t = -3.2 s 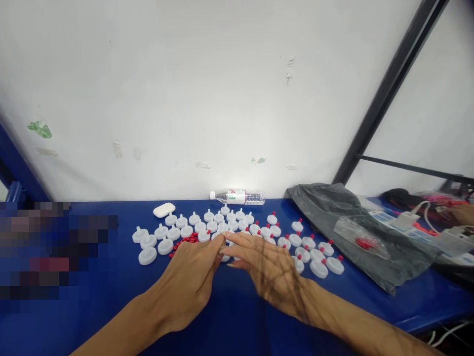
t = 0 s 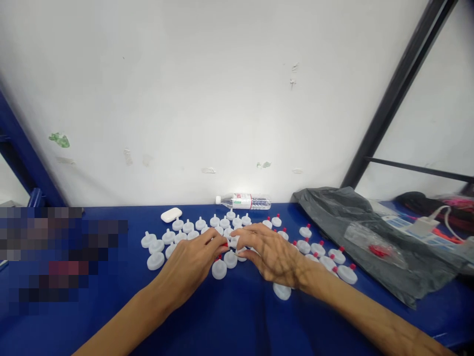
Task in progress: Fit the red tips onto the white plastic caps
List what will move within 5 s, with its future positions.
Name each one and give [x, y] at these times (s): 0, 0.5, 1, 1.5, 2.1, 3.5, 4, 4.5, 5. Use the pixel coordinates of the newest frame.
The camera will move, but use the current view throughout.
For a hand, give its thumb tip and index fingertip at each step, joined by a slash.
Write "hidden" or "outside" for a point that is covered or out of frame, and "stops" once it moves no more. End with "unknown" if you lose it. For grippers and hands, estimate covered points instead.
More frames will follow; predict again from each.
white plastic cap: [235, 241] [234, 241] [266, 216] [259, 224] hidden hidden hidden hidden [258, 226]
white plastic cap: [246, 221] [246, 221] [246, 221] [246, 221] [246, 221] [244, 219] [232, 239] [233, 240] [232, 246]
small red tip: [226, 243] [245, 226] [259, 214] [261, 218] hidden hidden hidden hidden [261, 221]
small red tip: hidden hidden hidden hidden hidden hidden hidden [222, 240] [220, 249]
left hand: [224, 246]/[223, 248] [221, 245]/[224, 252] [213, 253]/[221, 253] [212, 255]/[217, 260] [214, 257]/[220, 265] [214, 245]/[218, 247] [219, 234]/[218, 235] [224, 241]/[224, 242] [224, 251]/[228, 248]
right hand: [243, 253]/[234, 250] [247, 248]/[226, 247] [262, 216]/[259, 215] [260, 219]/[258, 222] [246, 241]/[236, 238] [246, 221]/[243, 226] [232, 248]/[223, 237] [232, 252]/[226, 232] [234, 257]/[223, 242]

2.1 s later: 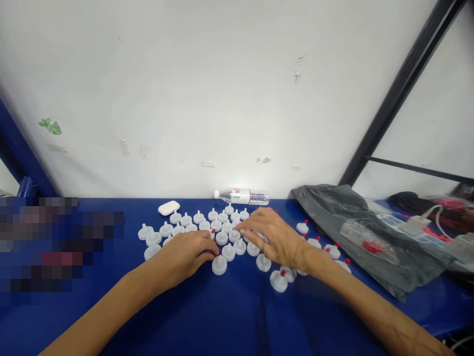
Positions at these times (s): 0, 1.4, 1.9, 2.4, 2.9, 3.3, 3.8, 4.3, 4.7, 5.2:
white plastic cap: [244, 215] [243, 214] [232, 232] [232, 233] [232, 239] [232, 246] [232, 238] [251, 200] [253, 206] [246, 209]
small red tip: hidden hidden hidden [221, 233] [219, 242] [219, 246] [222, 238] [247, 195] [247, 205] hidden
left hand: [212, 250]/[218, 258] [213, 238]/[216, 241] [218, 227]/[217, 229] [224, 234]/[223, 235] [223, 243]/[227, 242] [223, 245]/[224, 249] [225, 236]/[226, 245] [214, 249]/[222, 249] [210, 249]/[217, 250] [213, 234]/[221, 234]
right hand: [245, 235]/[235, 232] [245, 216]/[242, 221] [231, 241]/[222, 230] [231, 245]/[225, 225] [233, 250]/[223, 235] [233, 252]/[218, 233] [237, 242]/[216, 233] [246, 200]/[248, 199] [247, 207]/[246, 206] [250, 206]/[249, 208]

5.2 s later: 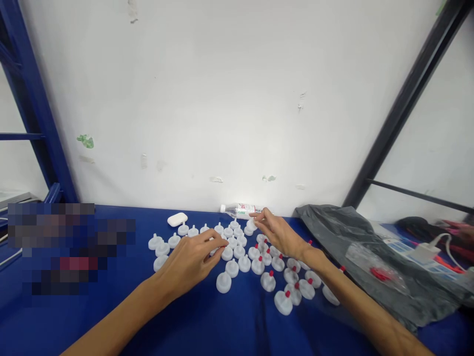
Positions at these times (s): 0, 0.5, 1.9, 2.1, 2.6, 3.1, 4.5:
white plastic cap: hidden [240, 247] [237, 246] [253, 229] stops
white plastic cap: [244, 264] [244, 264] [244, 264] [244, 264] [244, 264] [244, 264] [242, 252]
small red tip: hidden hidden [228, 243] [249, 227] [251, 224] stops
left hand: [221, 248]/[228, 248] [225, 248]/[231, 248] [224, 244]/[225, 252] [218, 247]/[221, 252] [217, 256]/[218, 259] [217, 251]/[218, 255] [229, 254]/[235, 254]
right hand: [256, 222]/[256, 224] [232, 264]/[236, 244] [233, 250]/[227, 241] [251, 229]/[243, 226] [252, 234]/[252, 235] [246, 250]/[248, 247] [238, 257]/[239, 252]

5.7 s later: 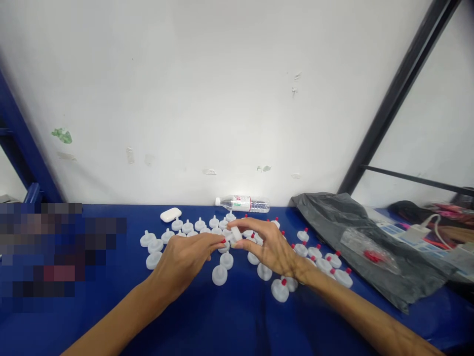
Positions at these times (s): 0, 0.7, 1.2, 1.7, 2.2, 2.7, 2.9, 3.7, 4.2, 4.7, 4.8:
white plastic cap: [235, 236] [237, 241] [249, 230] [244, 237] [240, 261] stops
small red tip: [223, 240] [224, 245] [242, 230] [240, 231] [242, 252] stops
left hand: [216, 244]/[225, 243] [217, 246]/[222, 247] [193, 238]/[198, 244] [192, 252]/[194, 257] [196, 250]/[197, 255] [200, 245]/[206, 248] [203, 242]/[209, 245] [212, 244]/[226, 242] [220, 243]/[224, 235] [215, 242]/[221, 248] [211, 243]/[220, 249]
right hand: [232, 246]/[227, 228] [232, 253]/[223, 233] [245, 233]/[240, 230] [241, 242]/[236, 231] [237, 242]/[241, 241] [240, 236]/[246, 248] [239, 237]/[239, 244] [232, 256]/[229, 241] [235, 251]/[229, 234] [233, 256]/[229, 242] [231, 256]/[229, 246]

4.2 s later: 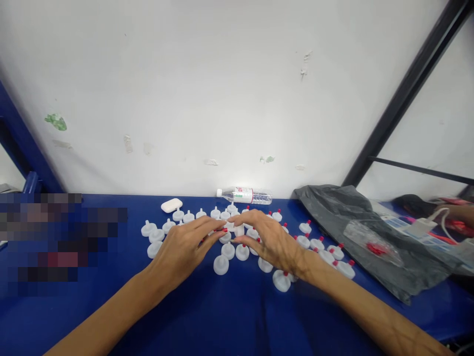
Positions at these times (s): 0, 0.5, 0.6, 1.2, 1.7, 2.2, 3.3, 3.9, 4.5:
white plastic cap: hidden hidden hidden hidden hidden [241, 224] [235, 247] [234, 240] [234, 240]
small red tip: [225, 230] [222, 234] [222, 234] [230, 219] hidden hidden hidden hidden hidden
left hand: [221, 233]/[225, 226] [216, 232]/[222, 238] [212, 234]/[221, 240] [209, 224]/[212, 227] [203, 236]/[201, 239] [203, 239]/[203, 244] [213, 238]/[216, 238] [214, 235]/[222, 236] [215, 232]/[224, 233]
right hand: [236, 242]/[231, 224] [234, 246]/[230, 232] [233, 247]/[230, 237] [239, 228]/[228, 217] [238, 233]/[241, 230] [242, 228]/[237, 228] [232, 252]/[225, 246] [233, 248]/[227, 240] [234, 248]/[227, 239]

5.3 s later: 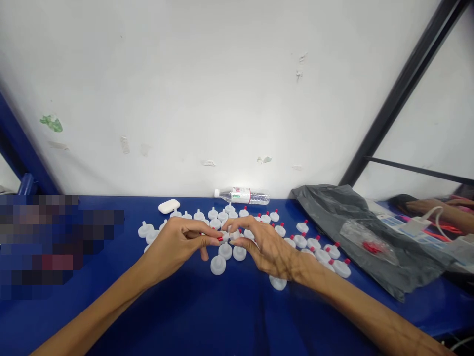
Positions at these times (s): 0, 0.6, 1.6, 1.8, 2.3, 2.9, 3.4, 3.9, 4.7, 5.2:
white plastic cap: [233, 235] [232, 229] [243, 223] [239, 226] [237, 228] hidden hidden hidden hidden hidden
white plastic cap: hidden hidden [232, 216] [232, 216] [232, 216] [231, 215] [242, 213] [238, 225] [234, 238] [233, 237]
small red tip: [220, 238] [218, 230] [241, 219] hidden hidden hidden hidden hidden hidden hidden
left hand: [218, 240]/[222, 243] [216, 229]/[213, 234] [198, 236]/[199, 233] [197, 236]/[199, 236] [197, 235]/[198, 238] [199, 234]/[195, 241] [196, 240]/[197, 246] [189, 243]/[189, 247] [222, 238]/[220, 241] [220, 234]/[220, 236]
right hand: [236, 242]/[226, 233] [232, 239]/[225, 217] [241, 223]/[239, 222] [241, 224]/[239, 225] [240, 222]/[236, 222] [232, 213]/[229, 220] [243, 217]/[233, 205] [235, 235]/[226, 215] [229, 249]/[223, 232] [229, 249]/[224, 232]

